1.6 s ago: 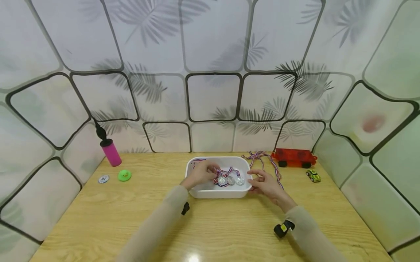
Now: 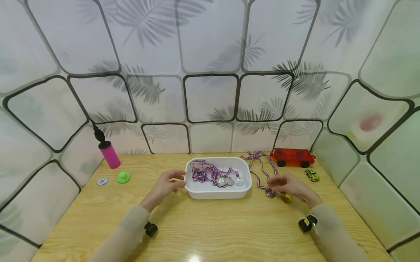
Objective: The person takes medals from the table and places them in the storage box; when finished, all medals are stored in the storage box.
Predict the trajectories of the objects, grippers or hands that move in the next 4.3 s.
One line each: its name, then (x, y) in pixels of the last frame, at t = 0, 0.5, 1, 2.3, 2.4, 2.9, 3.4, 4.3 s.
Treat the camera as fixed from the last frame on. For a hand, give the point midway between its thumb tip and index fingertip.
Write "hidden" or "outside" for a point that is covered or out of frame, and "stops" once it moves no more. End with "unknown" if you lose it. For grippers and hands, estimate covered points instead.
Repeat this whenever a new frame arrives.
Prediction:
silver medal with striped ribbon: (270, 194) (270, 194) (268, 193) (262, 194) (262, 193) (262, 186) (261, 174) (263, 151)
right hand: (269, 185) (269, 191) (266, 194) (261, 194) (260, 192) (261, 182) (261, 171) (263, 148)

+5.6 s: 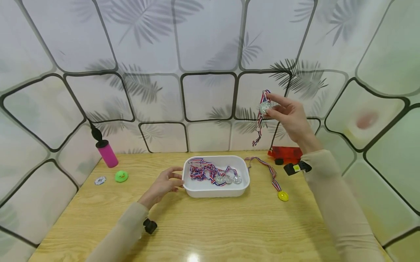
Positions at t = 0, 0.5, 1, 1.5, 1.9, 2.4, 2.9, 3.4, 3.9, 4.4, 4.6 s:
silver medal with striped ribbon: (265, 108) (250, 115) (230, 133) (218, 137) (207, 144) (199, 153) (197, 163) (195, 171) (194, 177) stops
right hand: (266, 103) (250, 111) (231, 129) (217, 134) (207, 140) (199, 150) (197, 160) (195, 170) (194, 173) stops

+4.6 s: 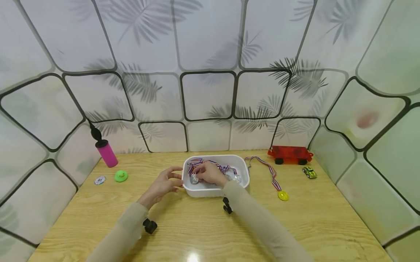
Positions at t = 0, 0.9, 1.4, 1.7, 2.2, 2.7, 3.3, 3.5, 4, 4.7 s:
right hand: (194, 176) (198, 172) (211, 167) (228, 165) (248, 168) (266, 174) (279, 184) (281, 187) (280, 194) (280, 197)

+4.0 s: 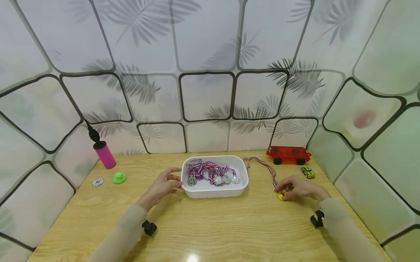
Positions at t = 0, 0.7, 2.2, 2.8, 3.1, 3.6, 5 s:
gold medal with striped ribbon: (282, 196) (282, 196) (268, 162) (265, 139) (262, 136) (263, 122) (246, 98)
right hand: (279, 194) (279, 197) (266, 160) (263, 137) (261, 132) (263, 117) (246, 93)

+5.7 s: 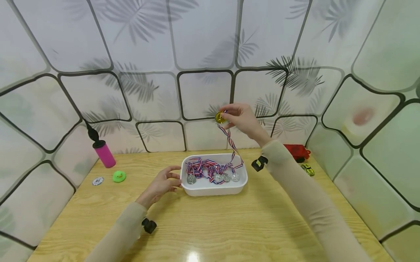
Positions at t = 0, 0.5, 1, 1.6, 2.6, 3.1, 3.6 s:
gold medal with striped ribbon: (221, 118) (208, 125) (208, 129) (207, 147) (206, 167) (208, 173) hidden
right hand: (220, 113) (207, 121) (206, 124) (204, 143) (203, 162) (203, 170) unknown

